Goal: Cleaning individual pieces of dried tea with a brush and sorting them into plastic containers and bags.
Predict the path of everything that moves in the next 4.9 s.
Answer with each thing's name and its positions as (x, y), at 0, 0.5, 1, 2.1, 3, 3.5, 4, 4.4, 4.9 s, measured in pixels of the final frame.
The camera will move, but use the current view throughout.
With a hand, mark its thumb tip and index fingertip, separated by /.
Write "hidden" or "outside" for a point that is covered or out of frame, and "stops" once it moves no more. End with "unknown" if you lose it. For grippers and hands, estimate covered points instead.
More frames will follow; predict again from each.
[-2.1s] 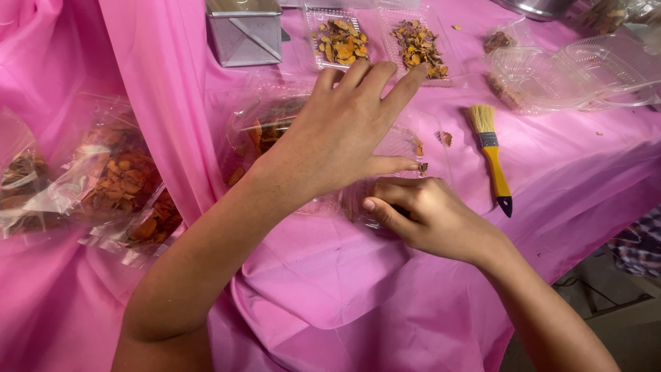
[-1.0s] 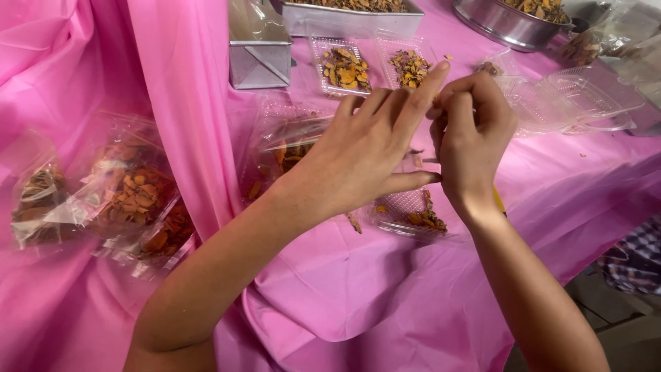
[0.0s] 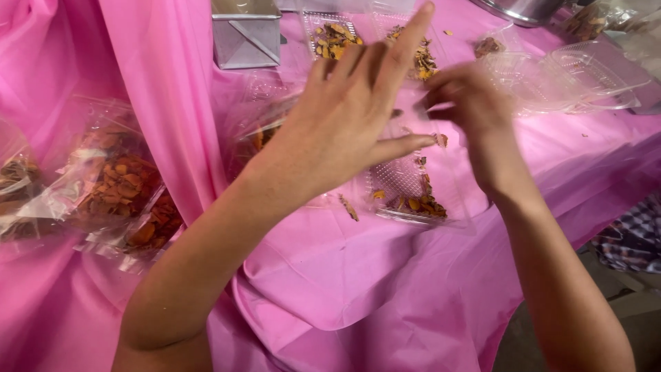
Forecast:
open clear plastic clamshell container: (362, 165) (362, 165) (362, 165) (362, 165) (350, 158) (341, 156) stops
handful of dried tea bits: (418, 205) (418, 205) (418, 205) (418, 205) (386, 199) (371, 200) (361, 199) (356, 198) (378, 163)
left hand: (431, 153)/(424, 17) (415, 162)/(415, 51) (411, 166)/(414, 61) (369, 154)/(409, 97) (400, 180)/(406, 88) (396, 165)/(403, 80) (392, 166)/(404, 73) (395, 164)/(402, 72) (401, 159)/(414, 56)
right hand: (447, 90)/(433, 92) (394, 163)/(371, 141) (402, 126)/(400, 137) (427, 128)/(422, 159) (403, 200)/(407, 210) (388, 225)/(353, 187) (368, 227)/(351, 197) (350, 222)/(357, 210) (368, 192)/(392, 212)

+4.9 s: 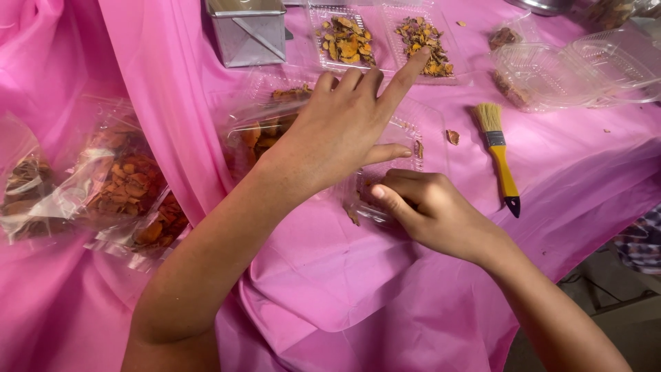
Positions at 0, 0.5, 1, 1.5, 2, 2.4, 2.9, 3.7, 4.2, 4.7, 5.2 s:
handful of dried tea bits: (386, 164) (412, 124) (440, 80) (437, 79) hidden hidden hidden hidden hidden hidden hidden
left hand: (410, 158)/(424, 52) (425, 157)/(440, 37) (431, 155)/(437, 29) (429, 159)/(437, 36) (426, 156)/(434, 33) (426, 154)/(430, 33) (412, 152)/(427, 42) (417, 150)/(428, 38) (426, 151)/(437, 38) (424, 156)/(434, 44) (419, 160)/(435, 49)
right hand: (375, 194)/(400, 214) (427, 131)/(430, 161) (467, 18)/(452, 64) (442, 42)/(446, 73) (491, 40)/(468, 43) (434, 168)/(417, 151) (398, 206)/(362, 181) (419, 188)/(411, 182) (440, 113)/(434, 84) (440, 224)/(421, 208) (409, 220)/(376, 202)

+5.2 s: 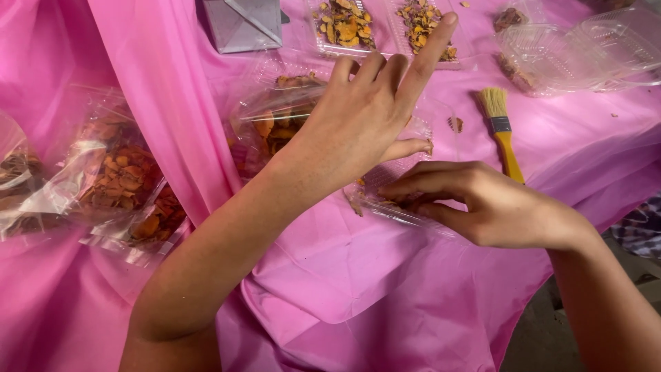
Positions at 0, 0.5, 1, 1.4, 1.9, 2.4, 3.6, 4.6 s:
clear zip bag of dried tea slices: (289, 119) (288, 119) (290, 118) (292, 113) (400, 89) (452, 103) (469, 210) (486, 257)
left hand: (425, 149)/(447, 30) (426, 149)/(442, 32) (432, 145)/(441, 18) (440, 139)/(440, 4) (473, 111)/outside (485, 125)/(478, 19) (439, 93)/(422, 113) (261, 137)/(256, 149)
right hand: (416, 211)/(382, 193) (398, 214)/(372, 214) (440, 130)/(440, 119) (434, 85)/(427, 68) (482, 68)/(467, 39) (497, 119)/(510, 53) (554, 166)/(509, 151) (627, 208)/(517, 192)

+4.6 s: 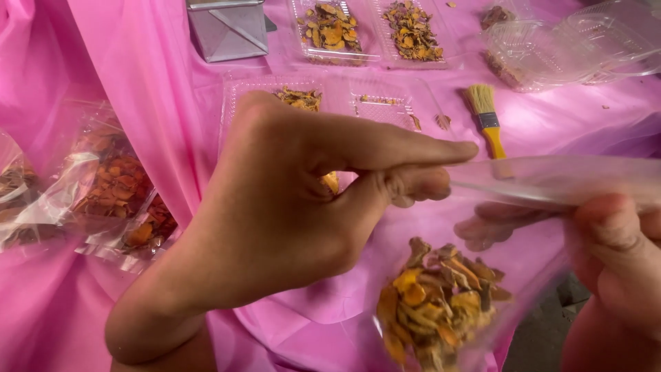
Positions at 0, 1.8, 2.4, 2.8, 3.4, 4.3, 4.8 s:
yellow-handled paintbrush: (493, 136) (493, 136) (493, 136) (493, 136) (493, 149) (561, 212) (513, 201)
clear zip bag of dried tea slices: (475, 258) outside stops
large flat orange tea slice: hidden hidden hidden hidden (316, 154) (369, 101) (414, 126)
left hand: (251, 146)/(246, 158) (192, 22)/(202, 8) (190, 51)/outside (268, 59)/(278, 33) (302, 155)/(326, 164) (358, 92)/(367, 95) (393, 119)/(415, 108)
right hand: (603, 205)/(502, 192) (575, 269)/(540, 274) (527, 278)/(498, 283) (548, 227)/(546, 203) (519, 185)/(523, 168) (610, 232)/(586, 212) (550, 245)/(531, 228)

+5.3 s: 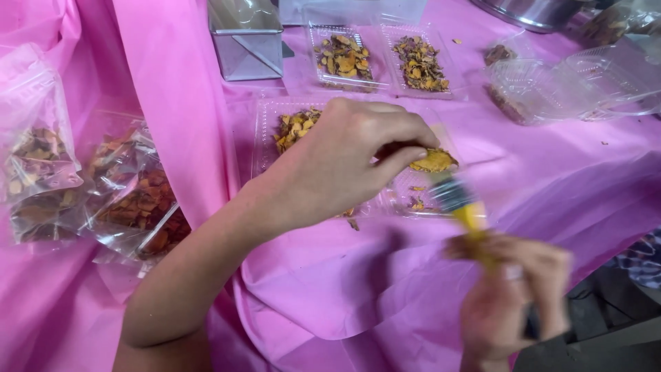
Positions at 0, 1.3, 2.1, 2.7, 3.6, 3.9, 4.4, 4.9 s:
yellow-handled paintbrush: (467, 217) (505, 240) (501, 242) (495, 248) (500, 238) (504, 241) (564, 267) (546, 281)
large flat orange tea slice: (433, 160) (450, 157) (443, 168) (438, 179) (442, 176) (435, 167) (430, 139) (390, 145)
left hand: (416, 145)/(434, 147) (442, 155)/(459, 145) (432, 165)/(452, 164) (437, 160)/(456, 160) (435, 160)/(449, 144) (430, 151)/(444, 141) (420, 129)/(433, 117) (318, 106)/(336, 113)
right hand: (511, 260)/(487, 254) (560, 299)/(532, 274) (535, 302)/(521, 280) (558, 302)/(531, 283) (571, 282)/(548, 268) (581, 281)/(553, 268) (635, 319)/(605, 305) (625, 327)/(588, 318)

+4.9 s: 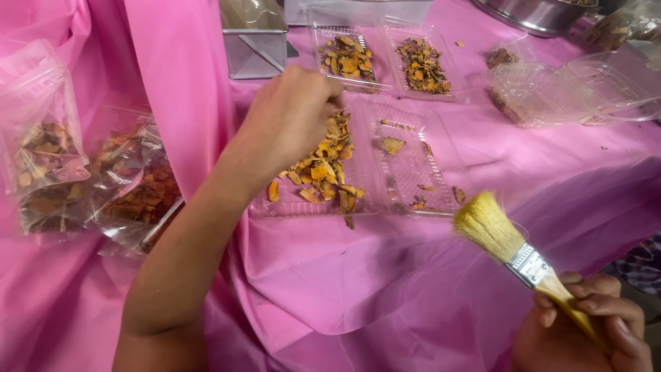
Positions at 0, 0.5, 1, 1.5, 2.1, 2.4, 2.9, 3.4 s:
yellow-handled paintbrush: (545, 282) (517, 268) (515, 235) (456, 243) (522, 215) (527, 263) (525, 264) (505, 259)
small dried tea piece: hidden (338, 116) (370, 124) (416, 152) (443, 191) (421, 141) hidden hidden
left hand: (324, 107)/(341, 114) (345, 114)/(344, 112) (366, 115)/(369, 117) (412, 152)/(417, 156) (433, 190)/(441, 190) (417, 140)/(415, 138) (343, 118)/(349, 127) (323, 96)/(320, 117)
right hand: (621, 327)/(585, 318) (559, 301)/(559, 297) (568, 284)/(552, 269) (513, 285)/(484, 273) (564, 259)/(541, 248) (590, 310)/(560, 295) (587, 311)/(559, 298) (562, 299)/(537, 291)

